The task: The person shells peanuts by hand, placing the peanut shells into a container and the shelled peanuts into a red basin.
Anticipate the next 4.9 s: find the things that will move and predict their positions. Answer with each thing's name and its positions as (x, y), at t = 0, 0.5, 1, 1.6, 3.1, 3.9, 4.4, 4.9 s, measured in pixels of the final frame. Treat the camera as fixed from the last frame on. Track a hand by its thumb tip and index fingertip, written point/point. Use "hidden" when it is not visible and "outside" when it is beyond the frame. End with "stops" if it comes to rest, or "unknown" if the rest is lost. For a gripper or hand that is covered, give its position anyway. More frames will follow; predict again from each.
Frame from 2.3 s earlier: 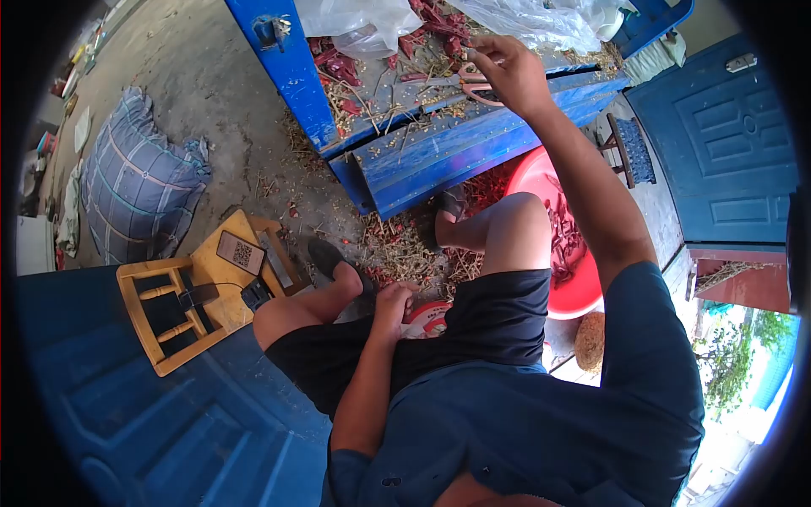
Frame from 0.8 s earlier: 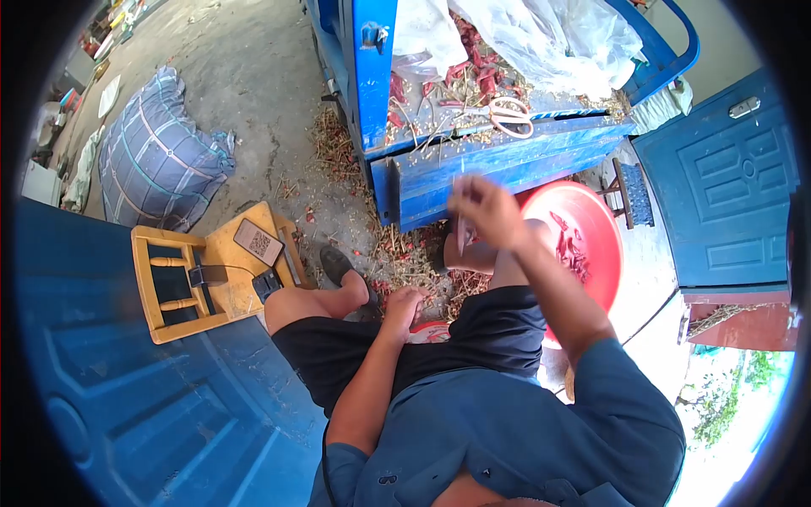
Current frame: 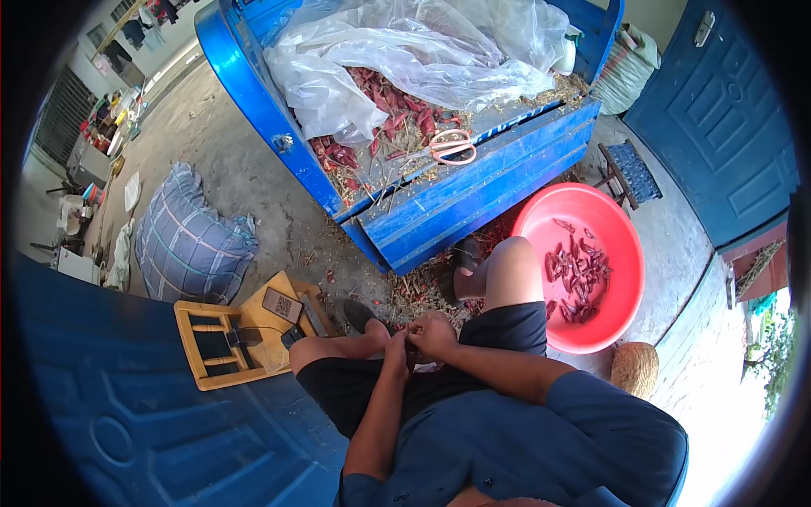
large dried red chili pepper: (411, 349) (416, 349) (417, 341) (409, 325) (410, 330) (414, 325) (415, 328) (543, 240)
left hand: (406, 331)/(415, 328) (418, 344)/(423, 337) (414, 331)/(420, 328) (402, 332)/(408, 329) (410, 336)/(413, 332) (410, 333)/(412, 331) (412, 333)/(415, 332) (421, 332)/(423, 332)
right hand: (412, 334)/(414, 327) (414, 324)/(415, 334) (414, 312)/(421, 313) (414, 311)/(420, 306) (418, 321)/(412, 319) (425, 307)/(423, 313) (417, 315)/(417, 312) (568, 235)/(569, 232)

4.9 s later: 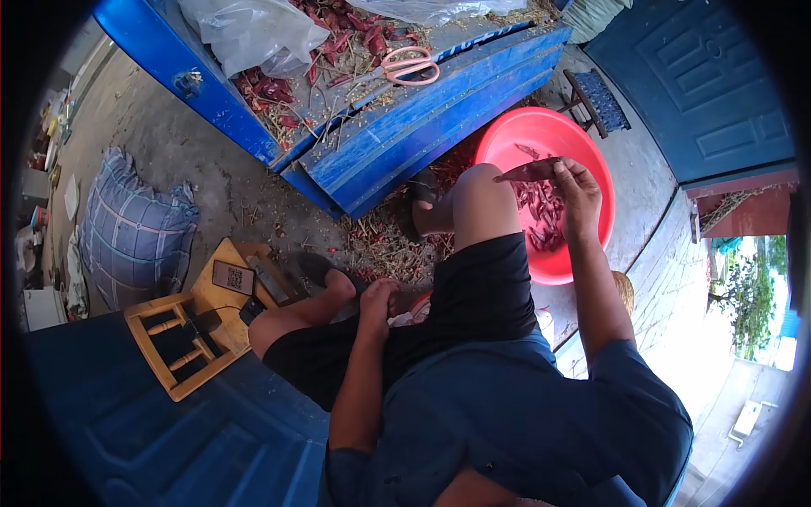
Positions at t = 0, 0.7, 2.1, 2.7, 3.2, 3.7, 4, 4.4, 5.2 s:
large dried red chili pepper: (530, 171) (529, 202) hidden hidden hidden hidden hidden hidden hidden
dried red chili pepper: hidden hidden hidden (372, 30) (391, 301) (388, 300) (386, 300) (385, 299) (381, 282)
right hand: (561, 166)/(560, 162) (522, 204)/(521, 200) (535, 141)/(536, 132) (379, 39)/(390, 29) (411, 303)/(402, 298) (391, 310)/(386, 307) (390, 297)/(390, 290) (385, 287)/(388, 280) (378, 271)/(381, 276)

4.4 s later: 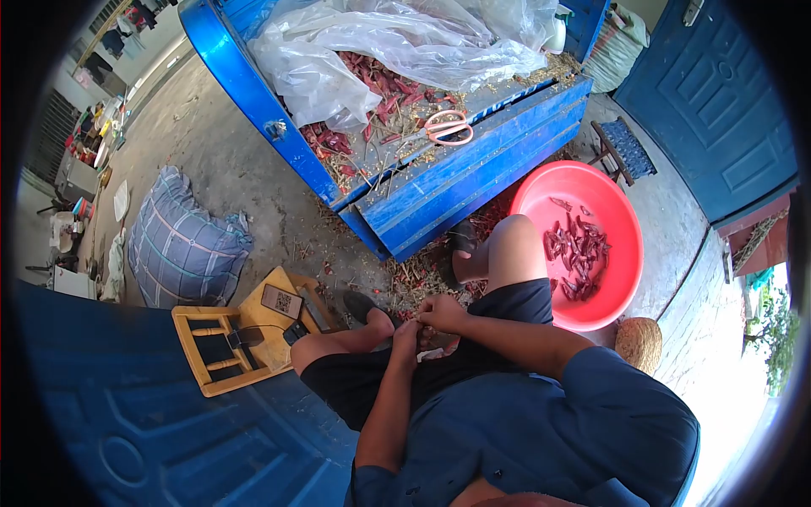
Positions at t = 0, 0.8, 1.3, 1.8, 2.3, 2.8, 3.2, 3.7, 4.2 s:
dried red chili pepper: (419, 331) (418, 315) (408, 309) (408, 311) (530, 199) hidden hidden hidden hidden
small dried red chili pepper: hidden hidden hidden hidden hidden (404, 98) (398, 178) (407, 269) (413, 326)
left hand: (419, 321)/(424, 322) (419, 319)/(424, 315) (408, 314)/(412, 311) (413, 317)/(416, 313) (431, 316)/(437, 314) (410, 315)/(413, 312) (417, 313)/(423, 310) (407, 315)/(415, 314) (409, 315)/(416, 319)
right hand: (421, 319)/(424, 315) (416, 304)/(418, 309) (431, 271)/(432, 275) (411, 307)/(409, 302) (545, 201)/(546, 193) (412, 97)/(412, 92) (408, 185)/(398, 186) (413, 343)/(411, 334) (413, 322)/(419, 319)

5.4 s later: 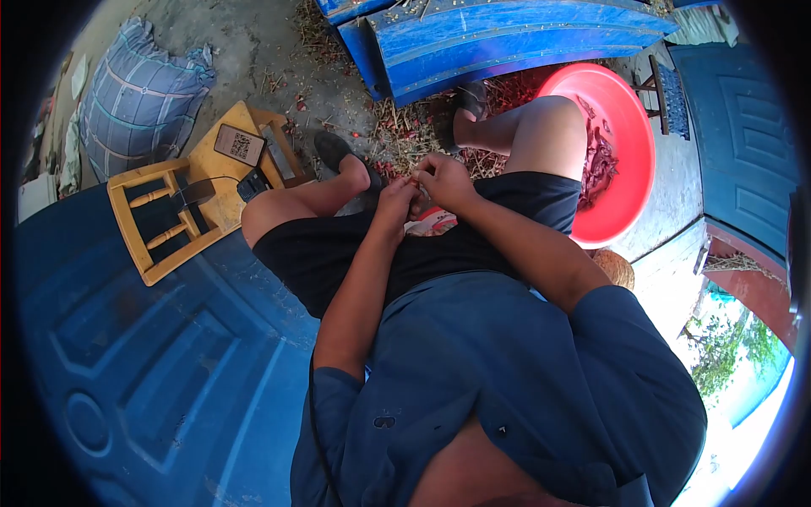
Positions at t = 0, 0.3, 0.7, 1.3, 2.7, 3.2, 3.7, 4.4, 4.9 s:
slender dark red chili pepper: hidden hidden hidden hidden outside (428, 187) (403, 202) (416, 199) (423, 188)
left hand: (417, 191)/(422, 185) (417, 188)/(422, 184) (406, 183)/(413, 176) (409, 184)/(414, 176) (409, 176)/(415, 170) (418, 180)/(427, 176) (397, 179)/(410, 177) (410, 185)/(417, 190) (425, 183)/(428, 186)
right hand: (418, 176)/(423, 175) (422, 169)/(425, 163) (428, 183)/(426, 182) (419, 187)/(422, 176) outside (445, 188)/(436, 184) (405, 207)/(407, 194) (418, 178)/(416, 187) (431, 177)/(435, 172)

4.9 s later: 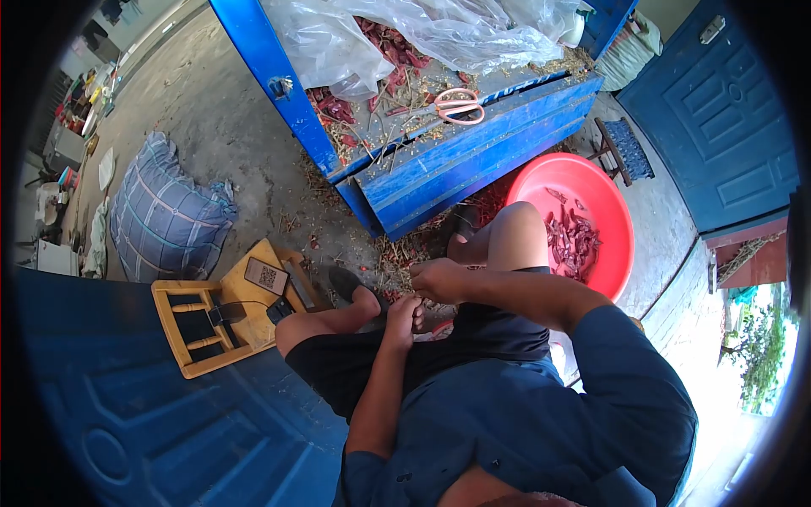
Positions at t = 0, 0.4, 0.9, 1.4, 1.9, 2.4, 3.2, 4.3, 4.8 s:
pink-handled scissors: (444, 108) (444, 108) (444, 108) (444, 108) (443, 104) (504, 89) (513, 85) stops
slender dark red chili pepper: (416, 302) (394, 296) (421, 300) (560, 206) hidden hidden hidden hidden hidden
dark dried red chili pepper: hidden hidden hidden hidden hidden hidden hidden (336, 111) (396, 141)
left hand: (417, 298)/(420, 300) (394, 299)/(398, 295) (417, 303)/(417, 306) (420, 305)/(427, 301) (416, 305)/(423, 302) (413, 298)/(419, 296) stops
right hand: (419, 292)/(422, 288) (443, 288)/(436, 284) (428, 303)/(418, 297) (571, 214)/(575, 208) (450, 115)/(442, 91) (505, 81)/(493, 75) (395, 115)/(400, 96) (342, 122)/(344, 112) (403, 146)/(404, 132)

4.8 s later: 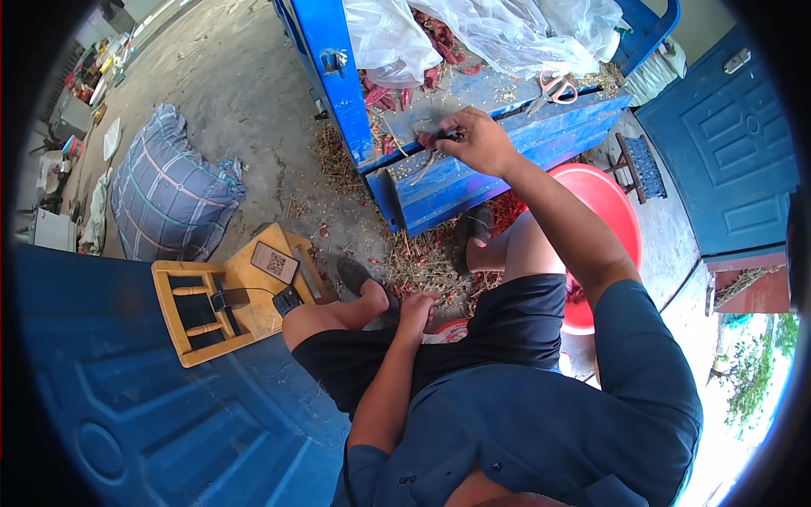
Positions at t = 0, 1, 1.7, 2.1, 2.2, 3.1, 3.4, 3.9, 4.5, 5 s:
dark dried red chili pepper: (438, 137) (424, 324) (421, 319) (423, 316) (424, 317) (434, 294) (436, 295) (439, 307) (421, 298) (474, 277)
left hand: (430, 300)/(437, 296) (420, 296)/(427, 295) (421, 302)/(430, 305) (420, 300)/(428, 305) (419, 301)/(428, 305) (434, 291)/(438, 296) (429, 293)/(437, 296) (442, 303)/(440, 310) (420, 304)/(420, 308) (440, 309)/(444, 311)
right hand: (446, 143)/(447, 129) (428, 314)/(426, 313) (420, 302)/(423, 306) (424, 296)/(426, 300) (424, 296)/(425, 301) (438, 282)/(445, 280) (439, 275)/(435, 279) (449, 294)/(449, 291) (442, 300)/(428, 282) (489, 271)/(483, 263)

